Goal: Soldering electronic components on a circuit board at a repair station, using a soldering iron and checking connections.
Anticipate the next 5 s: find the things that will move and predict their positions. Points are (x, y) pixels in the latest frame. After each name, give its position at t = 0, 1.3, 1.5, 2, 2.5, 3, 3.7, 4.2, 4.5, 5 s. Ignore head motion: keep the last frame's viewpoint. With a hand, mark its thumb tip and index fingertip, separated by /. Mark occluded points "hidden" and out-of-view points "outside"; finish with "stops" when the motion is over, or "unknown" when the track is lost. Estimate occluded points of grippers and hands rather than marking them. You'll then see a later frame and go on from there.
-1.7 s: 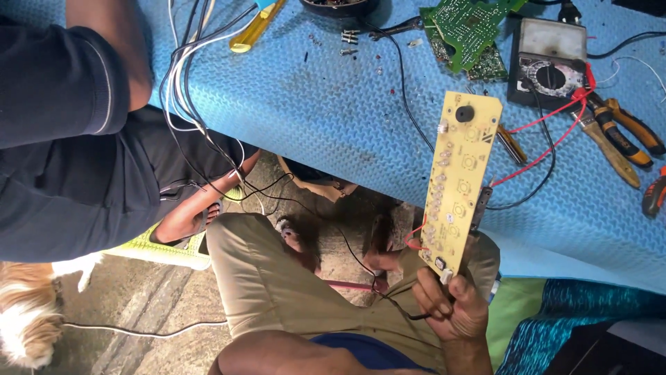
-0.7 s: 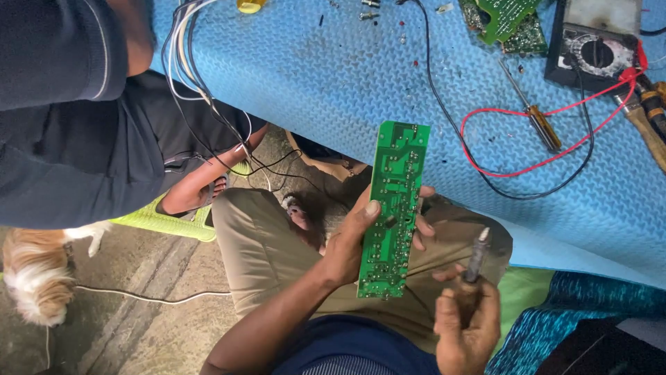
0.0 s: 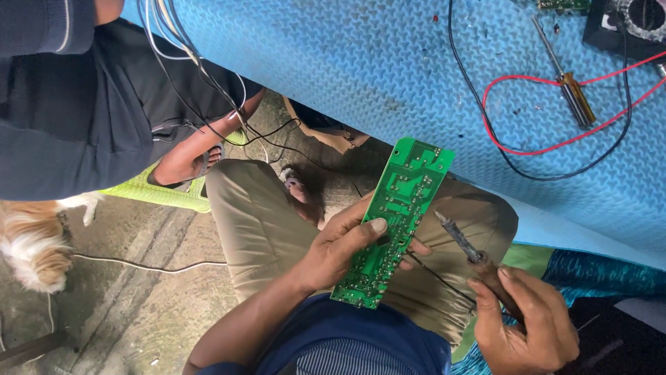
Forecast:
long green and yellow circuit board: (393, 222) (369, 229) (365, 227) (359, 229) (359, 229) (361, 229) (362, 232) (362, 231) (367, 243) (382, 224)
wooden-handled soldering iron: (485, 268) (472, 261) (470, 259) (469, 259) (467, 259) (469, 259) (471, 264) (473, 265) (468, 272) (475, 262)
left hand: (384, 224)/(414, 202) (358, 210)/(398, 223) (358, 208)/(390, 234) (356, 209)/(375, 243) (352, 203)/(384, 206) (359, 202)/(389, 233) (361, 208)/(394, 244) (362, 210)/(391, 246) (364, 244)/(395, 232) (383, 237)/(395, 215)
right hand: (474, 276)/(506, 275) (474, 277)/(492, 264) (472, 275)/(490, 263) (472, 274)/(486, 263) (470, 275)/(486, 261) (472, 272)/(488, 262) (472, 278)/(492, 266) (474, 279)/(493, 267) (469, 282)/(487, 275) (475, 274)/(494, 266)

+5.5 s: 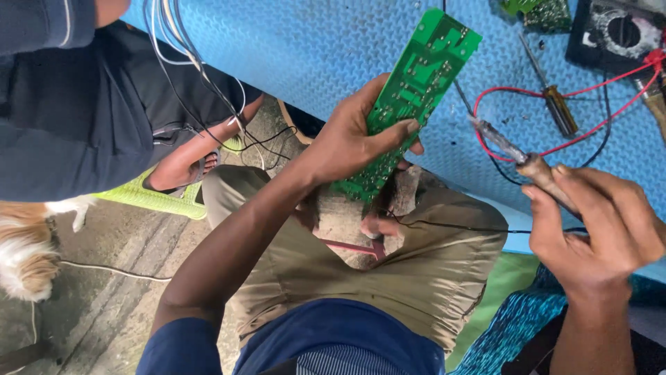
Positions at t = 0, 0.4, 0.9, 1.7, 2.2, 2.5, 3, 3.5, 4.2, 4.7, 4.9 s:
long green and yellow circuit board: (406, 105) (427, 56) (428, 50) stops
wooden-handled soldering iron: (535, 169) (533, 78) (538, 62) (525, 66) stops
left hand: (413, 128)/(419, 94) (442, 66)/(449, 37) (438, 66)/(451, 22) stops
right hand: (533, 182)/(556, 177) (538, 90)/(554, 81) (542, 73)/(559, 64) (527, 72)/(542, 67) (524, 71)/(540, 67) (525, 71)/(541, 66) (525, 74)/(539, 67) (521, 77)/(539, 68) stops

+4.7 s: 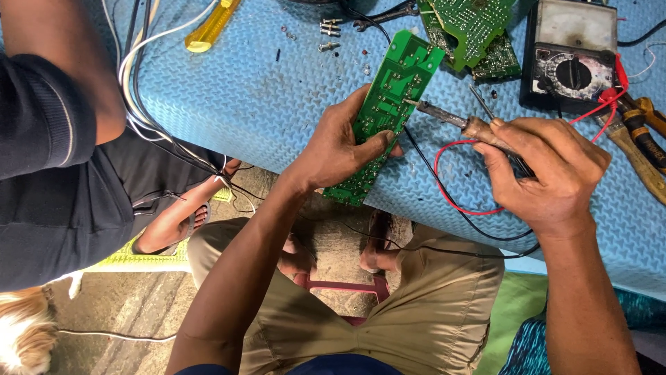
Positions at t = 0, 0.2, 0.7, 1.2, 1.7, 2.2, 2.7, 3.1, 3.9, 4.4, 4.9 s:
left hand: (392, 133)/(399, 95) (391, 134)/(398, 96) (392, 135)/(398, 90) (392, 121)/(400, 97) (393, 120)/(400, 104) (395, 126)/(392, 115) (394, 126)/(397, 109) (392, 128)/(396, 107) (389, 128)/(396, 97) (390, 127)/(396, 96) (389, 128)/(395, 102)

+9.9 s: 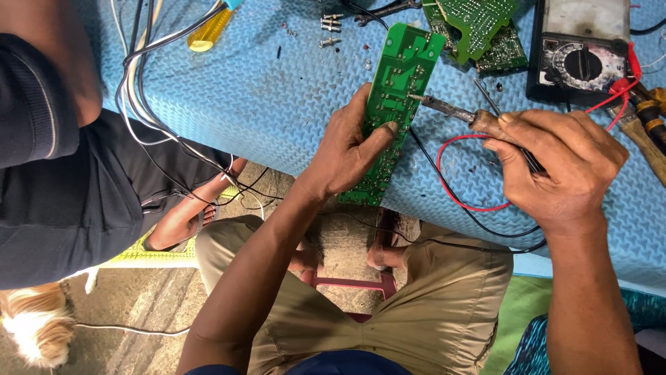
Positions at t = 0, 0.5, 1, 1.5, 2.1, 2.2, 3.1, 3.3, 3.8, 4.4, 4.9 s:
left hand: (393, 125)/(399, 89) (394, 124)/(400, 85) (392, 125)/(399, 92) (393, 117)/(401, 97) (395, 117)/(399, 117) (395, 117)/(401, 116) (393, 118)/(402, 102) (393, 118)/(403, 96) (395, 116)/(405, 101) stops

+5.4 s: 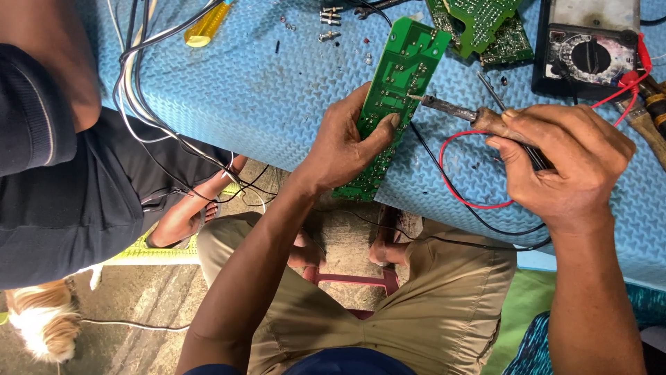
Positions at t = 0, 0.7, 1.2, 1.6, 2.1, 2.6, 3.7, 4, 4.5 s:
wooden-handled soldering iron: (487, 120) (486, 120) (483, 117) (481, 116) (478, 115) (541, 78) (488, 118) stops
left hand: (396, 115)/(404, 100) (394, 118)/(402, 99) (389, 116)/(397, 104) (388, 114)/(398, 94) (387, 109)/(393, 94) (389, 113)/(391, 105) (386, 111)/(400, 86) (381, 107)/(394, 105) (375, 104)/(397, 97)
right hand: (488, 129)/(507, 123) (488, 127)/(505, 122) (484, 127)/(502, 121) (479, 121)/(497, 120) (483, 122)/(494, 117) (533, 94)/(555, 90) (487, 128)/(510, 117) stops

